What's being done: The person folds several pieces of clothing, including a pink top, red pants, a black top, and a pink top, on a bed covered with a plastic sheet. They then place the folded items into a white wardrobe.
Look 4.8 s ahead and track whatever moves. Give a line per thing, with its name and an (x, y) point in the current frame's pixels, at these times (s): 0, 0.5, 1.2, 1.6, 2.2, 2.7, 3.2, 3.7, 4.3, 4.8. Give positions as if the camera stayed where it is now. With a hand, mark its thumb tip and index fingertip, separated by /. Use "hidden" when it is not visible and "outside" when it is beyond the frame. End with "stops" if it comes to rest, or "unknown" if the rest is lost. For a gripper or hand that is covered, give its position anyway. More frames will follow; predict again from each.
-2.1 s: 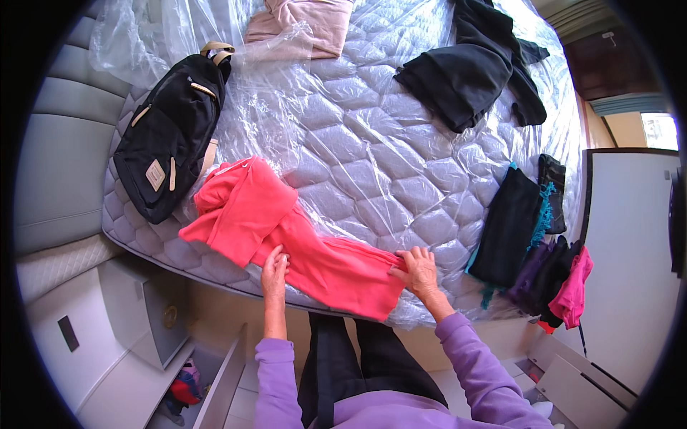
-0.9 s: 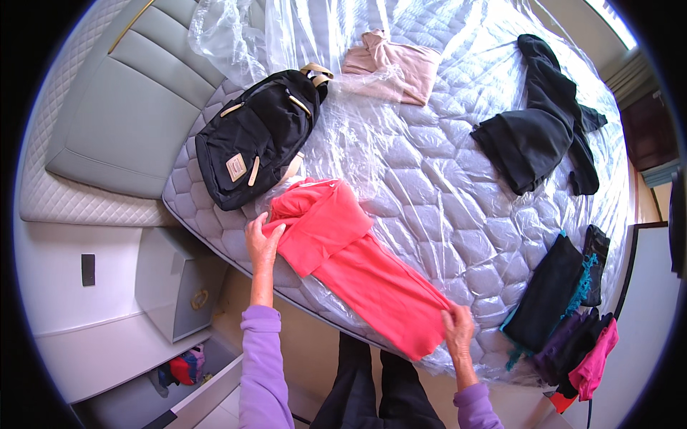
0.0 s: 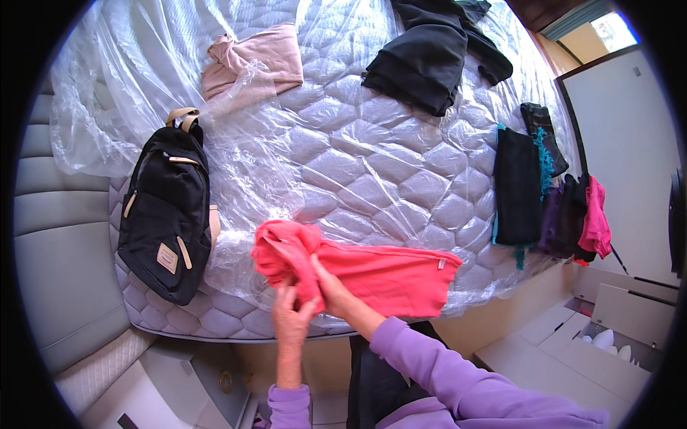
coral red pants: (338, 270) (369, 271) (401, 276) (404, 277) (395, 276) (417, 299) (556, 258) (605, 212) (600, 213) (577, 213)
left hand: (316, 300)/(301, 285) (343, 293)/(337, 277) (418, 309)/(416, 285) (362, 294)/(340, 278) (356, 292)/(346, 278) (369, 298)/(361, 276) (535, 240)/(525, 220) (620, 176)/(621, 164) (594, 225)/(596, 211) (558, 232)/(552, 216)
right hand: (313, 259)/(296, 271) (384, 271)/(367, 271) (430, 284)/(413, 281) (450, 290)/(445, 287) (420, 291)/(430, 287) (450, 306)/(443, 295) (573, 287)/(567, 270) (603, 245)/(598, 240) (618, 219)/(619, 214) (588, 206)/(589, 201)

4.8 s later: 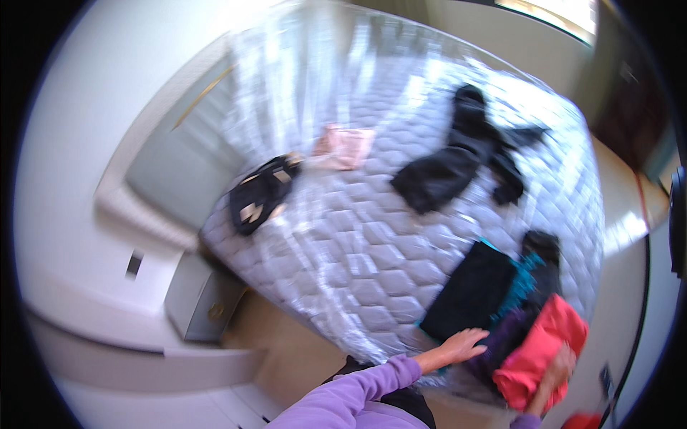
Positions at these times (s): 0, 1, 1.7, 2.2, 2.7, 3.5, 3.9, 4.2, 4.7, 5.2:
plain white wardrobe door: hidden outside outside outside outside outside outside outside outside (113, 408)
left hand: (478, 349)/(482, 333) (296, 412)/(303, 414) outside outside outside outside outside outside outside outside
right hand: (560, 350)/(564, 345) (380, 310)/(384, 299) (281, 334)/(282, 327) (198, 424)/(197, 423) outside outside outside outside outside outside

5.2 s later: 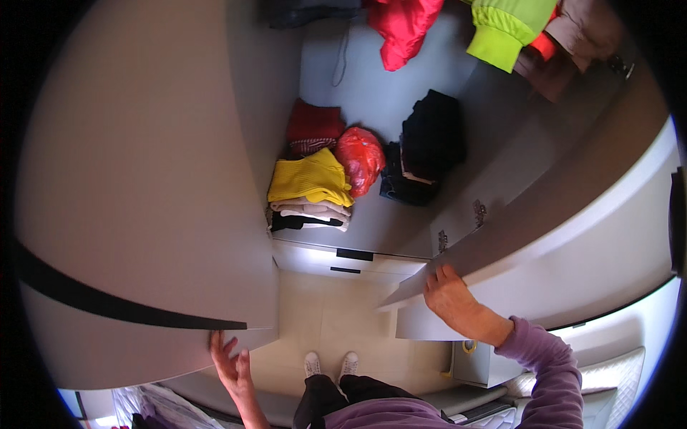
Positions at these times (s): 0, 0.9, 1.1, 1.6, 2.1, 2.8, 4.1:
white wardrobe door with long black handle: (140, 193) (198, 149) (198, 149) hidden hidden hidden hidden
plain white wardrobe door: (558, 220) (584, 236) (579, 245) (516, 212) (516, 212) hidden hidden
left hand: (247, 353)/(218, 336) (339, 339)/(314, 316) (359, 329)/(342, 308) (395, 319)/(396, 309) (418, 384)/(421, 377) outside outside
right hand: (443, 297)/(442, 291) (512, 328)/(516, 317) (508, 326)/(511, 315) outside outside (175, 419)/(174, 416) (146, 419)/(149, 418)

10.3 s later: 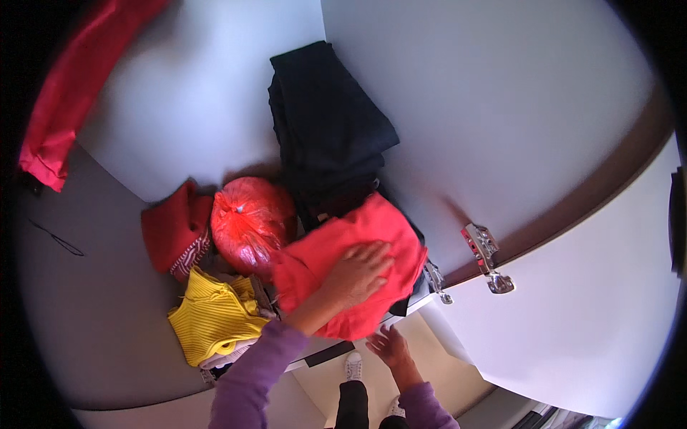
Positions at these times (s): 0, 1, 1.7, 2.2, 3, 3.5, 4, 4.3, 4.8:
coral red pants: (349, 266) (359, 275) (366, 260) (375, 266) (400, 284) (406, 284) (350, 295) (354, 287) (339, 279)
stack of folded purple, black and pink clothes: (406, 295) (312, 240) (303, 243) (310, 243) (348, 254) (357, 256) (298, 305) (310, 318) (301, 318)
left hand: (396, 279)/(403, 260) (347, 327)/(320, 311) (348, 296)/(322, 280) (350, 307)/(326, 291) (309, 246)/(305, 244) (317, 258)/(327, 263) (330, 348)/(342, 340) (336, 348)/(344, 339) (330, 319)/(306, 312)

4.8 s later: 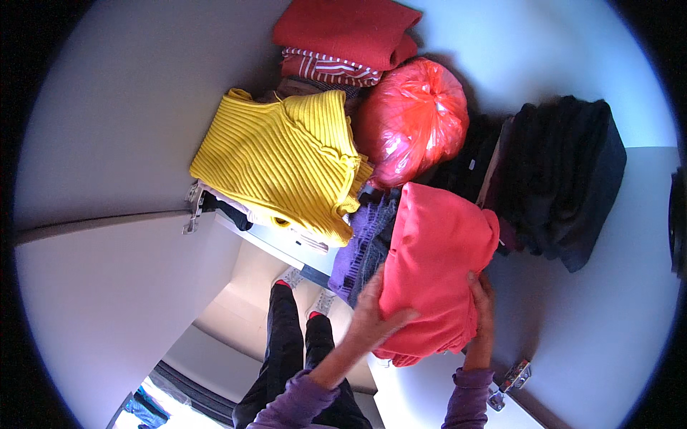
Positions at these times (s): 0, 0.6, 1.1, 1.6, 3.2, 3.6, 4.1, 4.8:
coral red pants: (435, 268) (423, 264) (424, 254) (438, 256) (424, 252) (415, 213) hidden hidden
stack of folded purple, black and pink clothes: (362, 247) (366, 205) (362, 204) (371, 287) (371, 287) (371, 287) hidden hidden
left hand: (412, 308)/(385, 262) (410, 295)/(387, 232) (430, 285)/(436, 228) (432, 258)/(440, 213) (238, 406)/(244, 398) (272, 416)/(276, 410) (293, 410)/(299, 403) (235, 423)/(240, 417)
right hand: (476, 274)/(471, 265) (409, 331)/(409, 319) (404, 302)/(391, 285) (417, 313)/(408, 304) (414, 275)/(431, 247) (435, 221)/(438, 206) (307, 279)/(304, 265) (182, 374)/(179, 360)

